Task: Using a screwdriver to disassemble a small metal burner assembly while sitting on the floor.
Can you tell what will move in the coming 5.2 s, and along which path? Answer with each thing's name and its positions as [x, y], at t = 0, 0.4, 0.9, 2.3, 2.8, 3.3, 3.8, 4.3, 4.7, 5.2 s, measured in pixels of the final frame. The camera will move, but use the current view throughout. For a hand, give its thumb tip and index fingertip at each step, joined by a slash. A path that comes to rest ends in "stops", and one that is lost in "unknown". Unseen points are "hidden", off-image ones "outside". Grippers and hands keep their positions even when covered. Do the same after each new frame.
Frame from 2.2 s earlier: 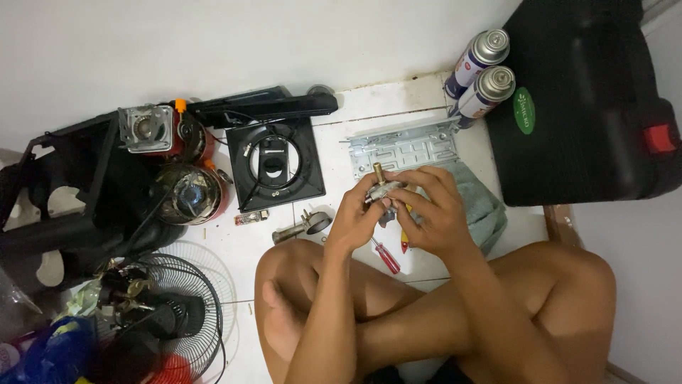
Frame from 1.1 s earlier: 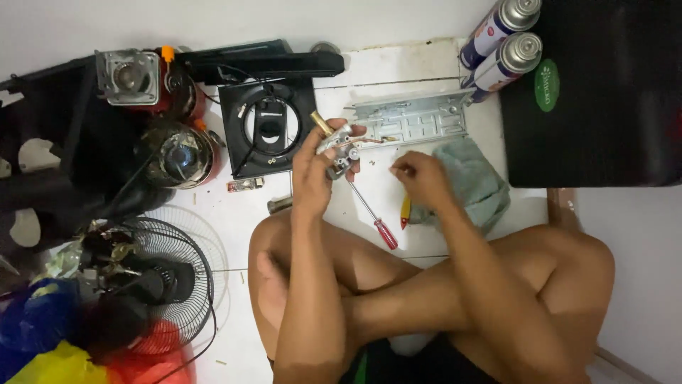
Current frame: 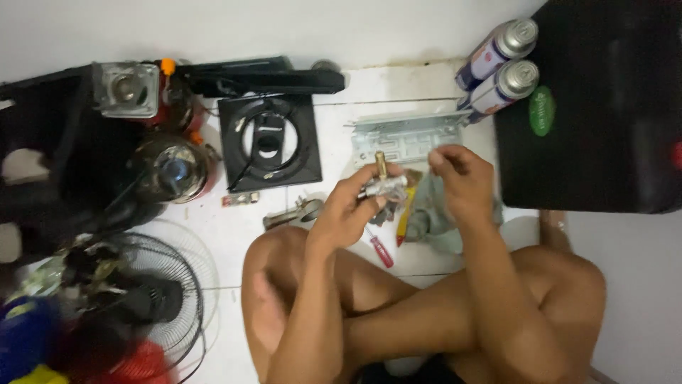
metal gas valve assembly with brass stem: [387, 188] [409, 202] [406, 192] [406, 199] [413, 212] [412, 211] [411, 209] [406, 205] stops
left hand: [383, 198]/[397, 169] [407, 208]/[422, 189] [405, 199]/[417, 177] [403, 196]/[417, 186] [403, 197]/[422, 203] [402, 196]/[419, 199] [407, 195]/[420, 197] [407, 192]/[417, 192] [401, 188]/[413, 190] [401, 186]/[415, 190]
right hand: [429, 156]/[432, 154] [433, 211]/[428, 207] [430, 194]/[428, 193] [419, 188]/[416, 187] [418, 194]/[419, 194] [425, 192]/[423, 192] [428, 193]/[421, 190] [428, 201]/[420, 187] [423, 194]/[416, 183] [426, 194]/[411, 175]

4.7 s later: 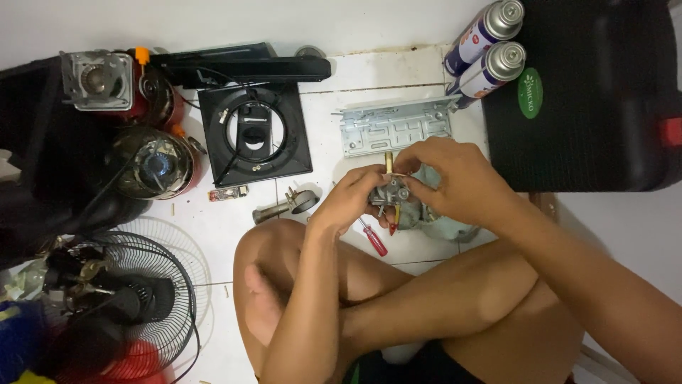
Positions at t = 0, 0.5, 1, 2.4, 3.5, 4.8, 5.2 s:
metal gas valve assembly with brass stem: [391, 190] [389, 189] [390, 189] [385, 180] [382, 180] stops
left hand: [385, 174]/[399, 177] [385, 173]/[400, 176] [385, 174]/[401, 176] [380, 165]/[396, 165] [377, 165]/[392, 164] [373, 162]/[387, 166] [377, 157]/[392, 165]
right hand: [407, 180]/[399, 169] [410, 180]/[394, 161] [418, 178]/[402, 141] [407, 170]/[398, 141] [399, 165]/[383, 148] [408, 171]/[374, 127] [411, 164]/[384, 112]

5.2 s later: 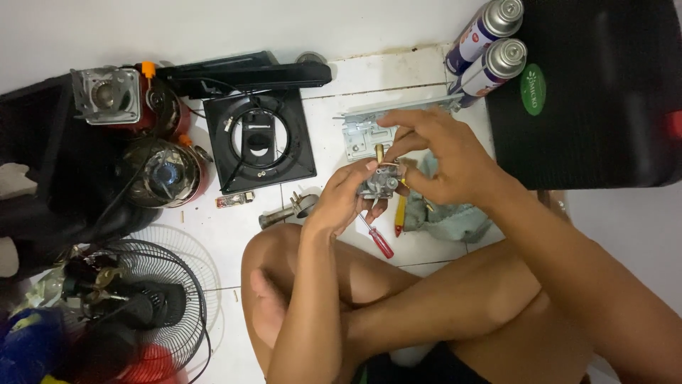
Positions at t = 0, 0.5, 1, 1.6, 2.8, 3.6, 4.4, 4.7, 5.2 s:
metal gas valve assembly with brass stem: [380, 179] [378, 179] [364, 173] [352, 164] [401, 179] [409, 180] stops
red-handled screwdriver: [373, 231] [373, 231] [373, 231] [369, 234] [567, 211] [546, 237] [553, 233] [546, 234] [551, 221]
left hand: [376, 161]/[392, 168] [370, 165]/[388, 166] [352, 159]/[375, 151] [335, 152]/[363, 140] [392, 180]/[412, 161] [402, 185]/[420, 166] [404, 183]/[421, 166] [406, 184]/[420, 165] [402, 186]/[418, 170]
right hand: [410, 167]/[382, 117] [405, 172]/[391, 158] [411, 217]/[408, 207] [381, 235]/[393, 233] [568, 232]/[595, 216] [539, 244]/[578, 251] [539, 248]/[574, 242] [523, 242]/[562, 234] [537, 237]/[561, 211]

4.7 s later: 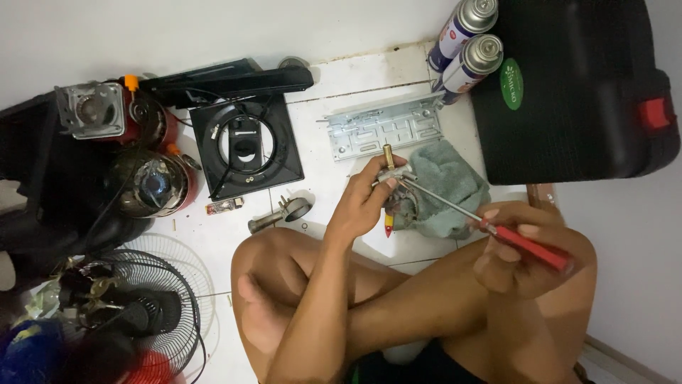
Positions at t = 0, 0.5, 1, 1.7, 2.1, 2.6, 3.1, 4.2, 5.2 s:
metal gas valve assembly with brass stem: [393, 179] [393, 182] [390, 183] [390, 184] [381, 186] [368, 177] [360, 161] [357, 173] [355, 174]
red-handled screwdriver: [487, 226] [488, 214] [501, 216] [492, 213] [460, 184] [415, 136] [459, 172] [432, 238] [424, 239]
left hand: [390, 182]/[403, 164] [386, 185]/[402, 169] [384, 181]/[401, 169] [385, 183]/[402, 169] [377, 176]/[395, 170] [360, 167]/[377, 167] [361, 166]/[366, 140] [359, 195]/[369, 156] [356, 199]/[366, 158]
right hand: [502, 236]/[536, 226] [512, 230]/[535, 203] [521, 233]/[555, 207] [508, 228]/[538, 201] [450, 191]/[507, 162] [433, 120]/[417, 91] [469, 192]/[476, 167] [437, 263]/[451, 241] [445, 252]/[435, 256]

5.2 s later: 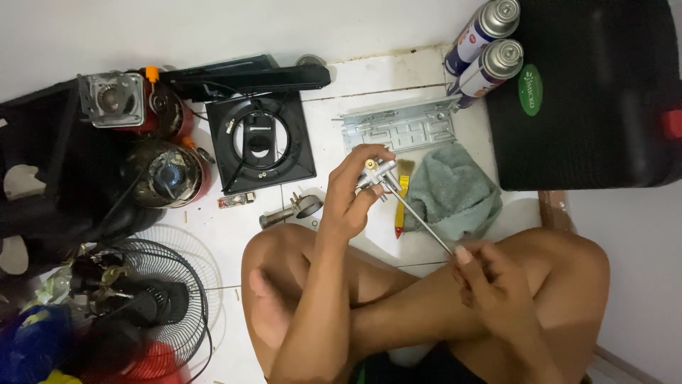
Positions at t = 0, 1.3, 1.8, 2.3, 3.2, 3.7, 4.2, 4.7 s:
metal gas valve assembly with brass stem: [377, 173] [370, 172] [366, 170] [371, 173] [366, 170] stops
red-handled screwdriver: [440, 241] [426, 247] [413, 245] [415, 254] [411, 244] [410, 239] [411, 241] [410, 232]
left hand: [377, 197]/[389, 157] [377, 173]/[388, 161] [372, 163]/[384, 160] [384, 167]/[387, 163] [374, 162]/[382, 161] [371, 164]/[375, 157] stops
right hand: [462, 255]/[450, 259] [437, 269]/[440, 258] [424, 267]/[416, 262] [432, 260]/[415, 277] [425, 256]/[416, 281] [426, 244]/[415, 274] [423, 248]/[417, 277] [425, 241]/[414, 268]

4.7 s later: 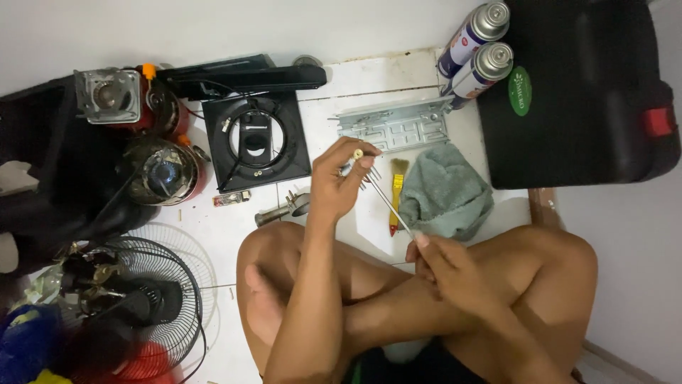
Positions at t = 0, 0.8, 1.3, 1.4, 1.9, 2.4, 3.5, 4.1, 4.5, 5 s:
metal gas valve assembly with brass stem: [362, 164] [329, 147] [327, 144] [328, 144] [325, 138] [338, 140] [357, 144] [365, 144] [372, 143] [375, 153]
red-handled screwdriver: [407, 229] [421, 155] [411, 157] [411, 158] [426, 153] [455, 157] [468, 165] [497, 162] [485, 162] [492, 175]
left hand: [374, 158]/[377, 153] [313, 133]/[321, 123] [309, 129]/[320, 123] [311, 132]/[320, 123] [331, 154]/[311, 121] [352, 158]/[327, 122] [376, 167]/[353, 122] [371, 162]/[362, 119] [381, 158]/[377, 123] [382, 168]/[383, 132]
right hand: [422, 238]/[411, 264] [436, 157]/[440, 149] [421, 147]/[423, 153] [417, 147]/[419, 153] [442, 141]/[443, 146] [488, 147]/[481, 150] [491, 160]/[486, 158] [539, 163]/[530, 157] [522, 162]/[512, 158] [532, 181]/[524, 173]

